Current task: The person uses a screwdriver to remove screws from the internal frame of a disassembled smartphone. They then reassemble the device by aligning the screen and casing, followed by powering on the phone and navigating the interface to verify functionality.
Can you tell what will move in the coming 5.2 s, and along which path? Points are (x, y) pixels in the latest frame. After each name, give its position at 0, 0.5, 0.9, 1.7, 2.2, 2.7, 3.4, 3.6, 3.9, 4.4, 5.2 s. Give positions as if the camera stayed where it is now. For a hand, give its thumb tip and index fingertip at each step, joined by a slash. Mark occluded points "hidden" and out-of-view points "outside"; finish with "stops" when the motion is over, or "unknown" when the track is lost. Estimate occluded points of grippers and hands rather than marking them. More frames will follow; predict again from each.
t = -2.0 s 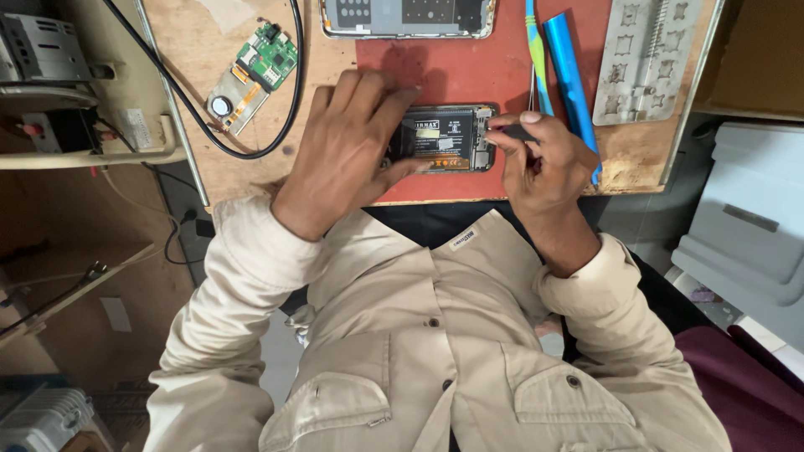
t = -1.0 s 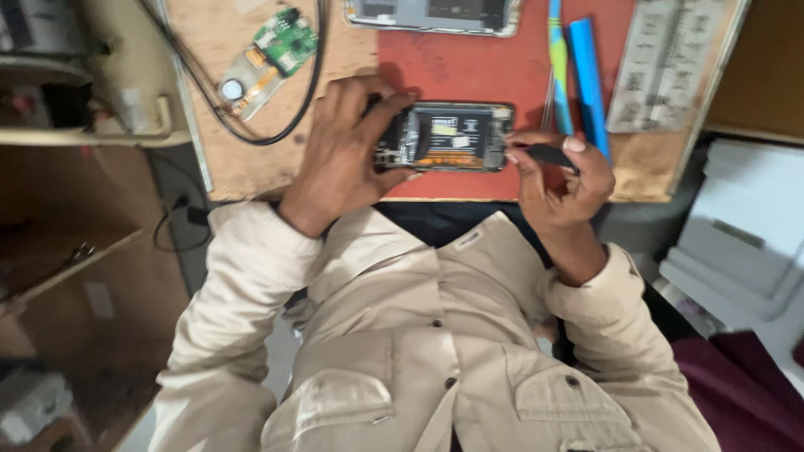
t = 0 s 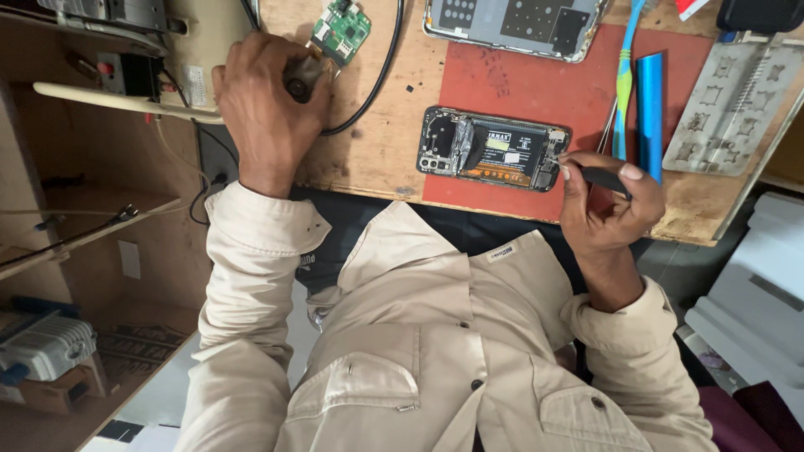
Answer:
black and purple screwdriver: (597, 177) (599, 176) (599, 176) (598, 178) (594, 178) (596, 177) (596, 180) (599, 180) (597, 180) (596, 178) (620, 196)
grey phone back cover: (513, 18) (513, 18) (513, 18) (513, 18) outside outside (541, 67) (539, 67) (543, 60) stops
green circuit board with speaker: (329, 48) (318, 47) (313, 49) (321, 47) stops
left hand: (320, 79)/(302, 52) (290, 58)/(276, 33) (282, 42)/(279, 27) (422, 67)/(429, 2) (426, 40)/outside (338, 35)/outside (466, 114)/(505, 13) (467, 112)/(498, 15) (477, 136)/(504, 60) (483, 192)/(514, 134) (487, 189)/(514, 136)
right hand: (567, 165)/(627, 165) (570, 166)/(628, 165) (570, 167)/(628, 166) (568, 169)/(622, 168) (567, 167)/(622, 165) (570, 167)/(626, 167) (568, 169)/(629, 173) (569, 167)/(631, 172) (567, 168)/(629, 174) (569, 165)/(625, 171) (596, 174)/(657, 170)

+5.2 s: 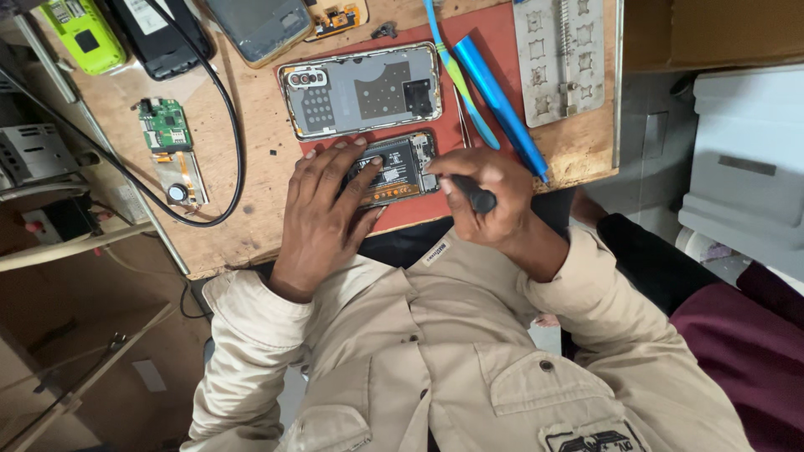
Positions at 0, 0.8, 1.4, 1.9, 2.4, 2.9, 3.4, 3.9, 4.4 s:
black and purple screwdriver: (466, 190) (545, 14) (429, 212) (505, 175) (476, 219) (459, 227) (451, 227) (435, 236) (449, 219)
left hand: (379, 215)/(375, 164) (379, 216)/(378, 166) (390, 236)/(397, 213) (397, 221)/(387, 213) (410, 231)/(395, 222) (412, 236)/(398, 221) (408, 228)/(397, 214) (406, 232)/(396, 220) (416, 223)/(409, 199)
right hand: (447, 174)/(473, 162) (543, 43)/(556, 49) (416, 220)/(418, 214) (490, 184)/(530, 130) (468, 224)/(509, 196) (452, 236)/(488, 216) (448, 236)/(487, 223) (436, 237)/(455, 233) (451, 216)/(457, 221)

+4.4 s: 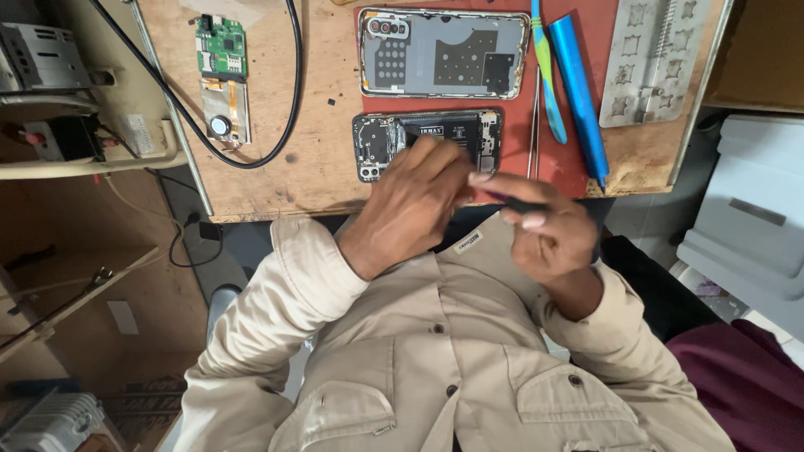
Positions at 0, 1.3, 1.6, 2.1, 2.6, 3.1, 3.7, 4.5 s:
black and purple screwdriver: (515, 205) hidden (502, 152) (514, 155) (496, 155) (491, 156) (493, 171) (486, 170)
left hand: (468, 203)/(468, 176) (444, 174)/(459, 140) (422, 206)/(442, 165) (424, 217)/(444, 170) (407, 208)/(423, 155) (413, 210)/(424, 157) stops
right hand: (514, 202)/(529, 208) (513, 160)/(502, 145) (506, 157)/(508, 136) (495, 161)/(517, 134) (503, 159)/(507, 134) (485, 159)/(497, 147) (504, 168)/(496, 170) (487, 171)/(486, 172)

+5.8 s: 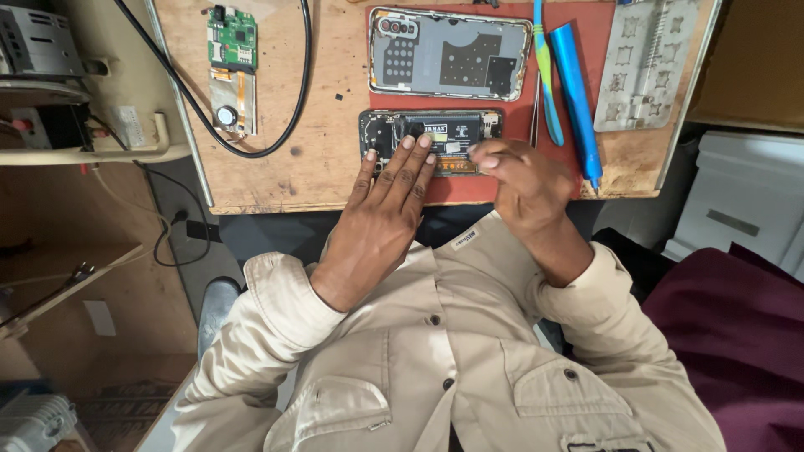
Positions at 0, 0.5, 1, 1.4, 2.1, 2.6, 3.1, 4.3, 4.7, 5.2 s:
opened smartphone with exposed battery: (431, 143) (431, 143) (431, 143) (431, 143) (431, 143) (431, 143) (431, 143) (432, 147) (434, 152) (467, 94)
black and purple screwdriver: (484, 166) (483, 167) (491, 161) (505, 156) (492, 163) (532, 154) (604, 70) (591, 77) stops
left hand: (417, 205)/(430, 154) (415, 206)/(428, 154) (415, 208)/(430, 155) (412, 209)/(427, 157) (416, 209)/(429, 157) (451, 225)/(469, 160) (458, 212)/(477, 156) (428, 194)/(424, 109) (415, 171)/(416, 153) (414, 145)/(422, 31)
right hand: (502, 152)/(494, 155) (500, 156)/(492, 162) (504, 160)/(504, 154) (500, 153)/(520, 140) (505, 162)/(504, 156) (531, 146)/(566, 122) (601, 95)/(616, 54) (512, 146)/(511, 139) (501, 159)/(497, 123) (505, 186)/(497, 147)

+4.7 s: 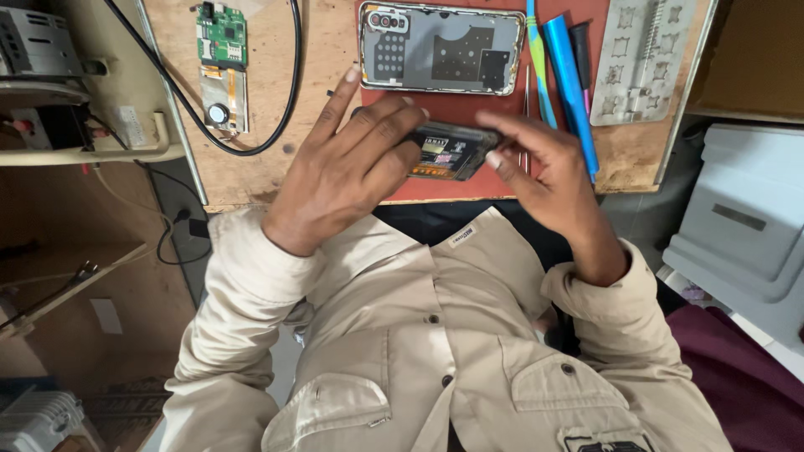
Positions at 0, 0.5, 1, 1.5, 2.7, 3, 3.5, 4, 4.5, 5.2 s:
opened smartphone with exposed battery: (427, 147) (460, 88) (456, 97) (476, 111) (476, 110) (477, 110) (477, 109) (472, 109) (475, 117) (480, 120)
left hand: (408, 166)/(408, 147) (401, 138)/(410, 23) (466, 173)/(465, 69) (485, 183)/(458, 74) (485, 180)/(461, 75) (485, 180)/(456, 73) (488, 179)/(456, 76) (446, 138)/(429, 71) (436, 140)/(433, 89) (442, 145)/(439, 98)
right hand: (496, 153)/(491, 117) (499, 180)/(491, 140) (514, 152)/(510, 135) (500, 161)/(495, 149) (501, 162)/(497, 150) (501, 161)/(497, 150) (506, 160)/(501, 151) (472, 182)/(472, 125) (488, 155)/(477, 132) (462, 182)/(475, 120)

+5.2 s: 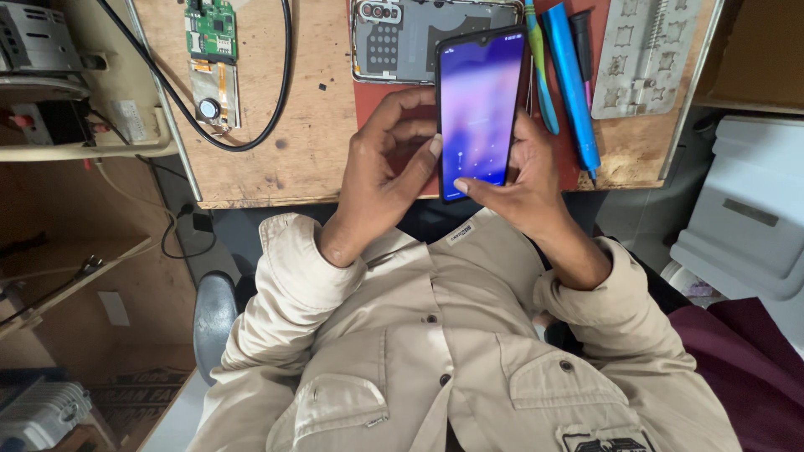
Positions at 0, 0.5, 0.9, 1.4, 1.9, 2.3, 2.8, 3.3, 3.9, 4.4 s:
opened smartphone with exposed battery: (479, 116) (466, 113) (467, 113) (469, 113) (471, 113) (472, 114) (466, 113) (710, 360) (465, 173) (426, 157)
left hand: (439, 141)/(437, 93) (423, 131)/(422, 83) (424, 131)/(422, 83) (427, 132)/(423, 85) (428, 134)/(425, 87) (429, 134)/(425, 87) (437, 147)/(419, 75) (438, 207)/(450, 141) (358, 97)/outside (371, 102)/outside
right hand: (461, 178)/(475, 115) (483, 180)/(469, 117) (484, 180)/(469, 117) (486, 178)/(471, 119) (491, 173)/(474, 122) (488, 179)/(472, 125) (513, 160)/(471, 124) (571, 217)/(537, 153) (485, 224)/(485, 159) (441, 198)/(424, 151)

